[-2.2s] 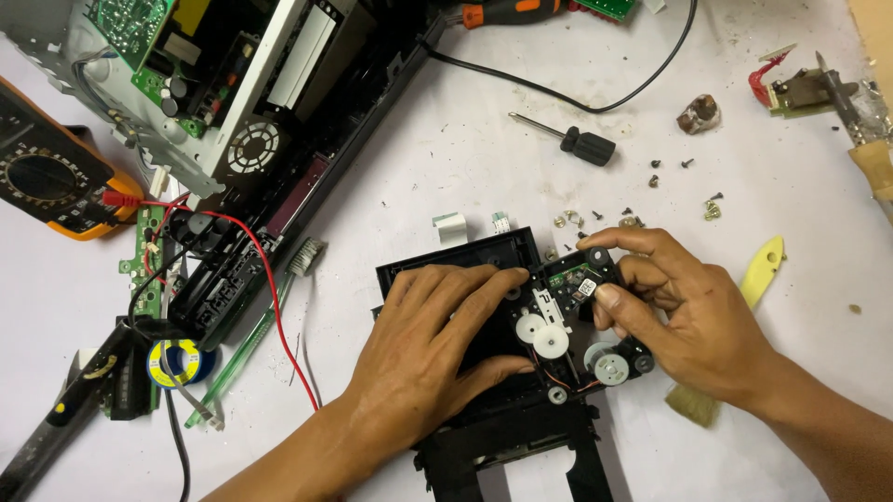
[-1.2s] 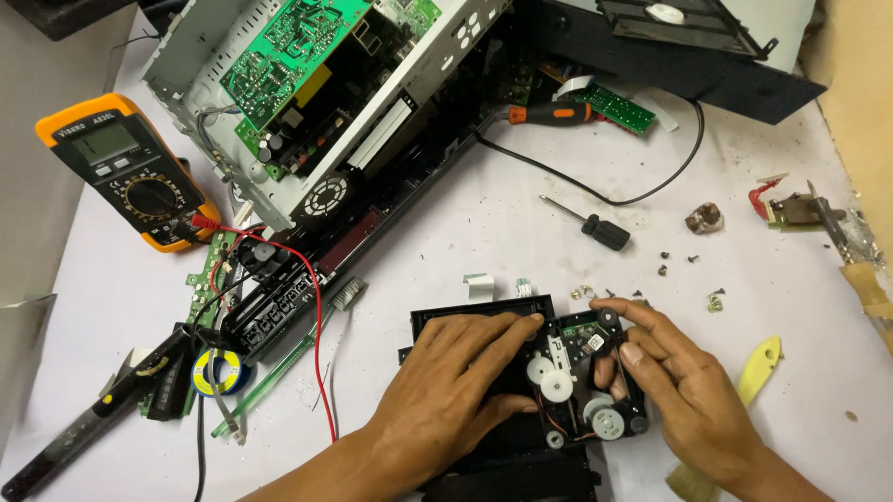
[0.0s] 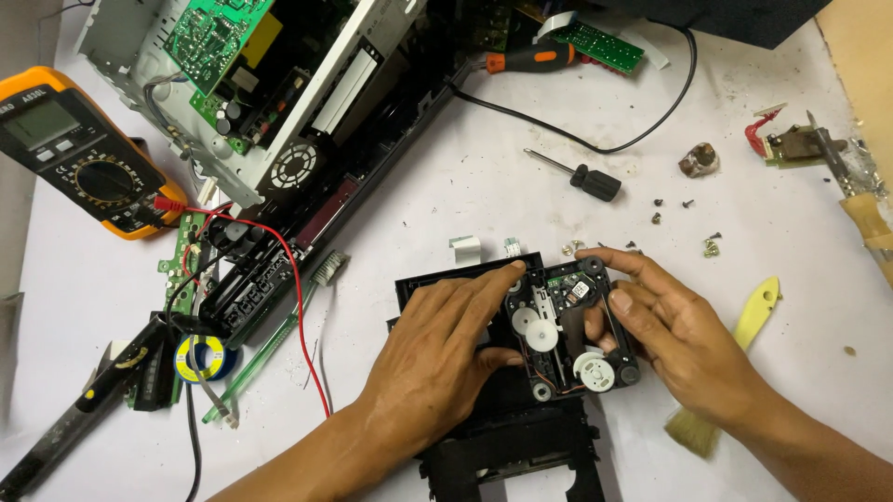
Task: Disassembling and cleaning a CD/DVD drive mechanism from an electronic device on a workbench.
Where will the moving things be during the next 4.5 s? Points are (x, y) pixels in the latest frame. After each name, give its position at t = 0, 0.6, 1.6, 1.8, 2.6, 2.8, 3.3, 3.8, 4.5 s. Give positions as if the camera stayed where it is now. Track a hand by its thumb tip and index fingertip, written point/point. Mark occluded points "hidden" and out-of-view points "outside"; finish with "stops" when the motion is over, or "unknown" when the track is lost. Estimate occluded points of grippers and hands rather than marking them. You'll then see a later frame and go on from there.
left hand: (524, 354)/(515, 268) (526, 360)/(508, 276) (535, 371)/(518, 282) (532, 366)/(517, 280) (530, 366)/(518, 280) (529, 365)/(515, 277) (527, 361)/(510, 276) (526, 365)/(501, 281) (516, 356)/(512, 273)
right hand: (614, 299)/(580, 257) (604, 307)/(570, 256) (595, 317)/(583, 252) (587, 369)/(590, 248) (607, 415)/(588, 277) (603, 413)/(585, 282) (605, 405)/(587, 306) (602, 414)/(592, 319) (592, 413)/(582, 323)

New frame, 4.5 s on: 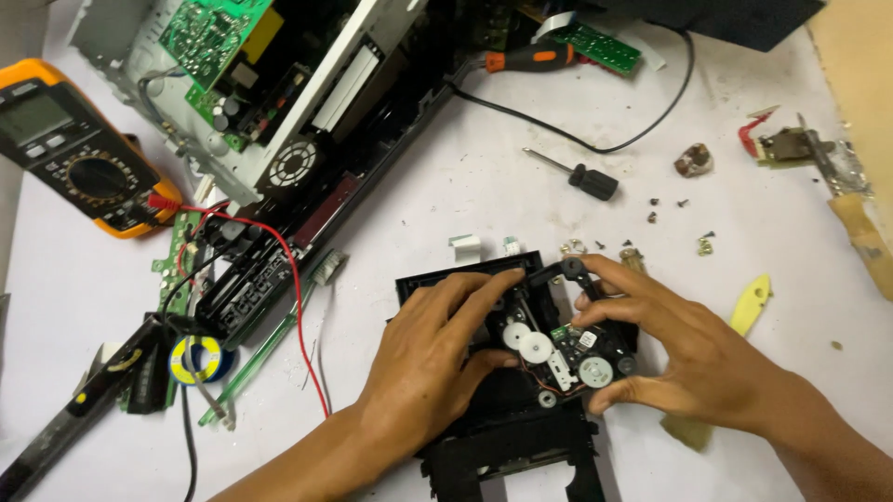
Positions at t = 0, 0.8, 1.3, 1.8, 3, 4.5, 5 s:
yellow-handled paintbrush: (738, 323) (734, 368) (727, 369) (714, 313) (659, 294) (723, 301) (689, 325)
left hand: (516, 353)/(513, 271) (515, 353)/(504, 275) (514, 351)/(493, 273) (511, 348)/(492, 275) (514, 345)/(496, 271) (520, 349)/(507, 269) (520, 348)/(507, 268)
right hand: (591, 409)/(581, 320) (706, 319)/(783, 385) (726, 317)/(766, 369) (800, 290)/(752, 281) (708, 306)/(693, 283) (794, 326)/(752, 311) (751, 332)/(719, 309)

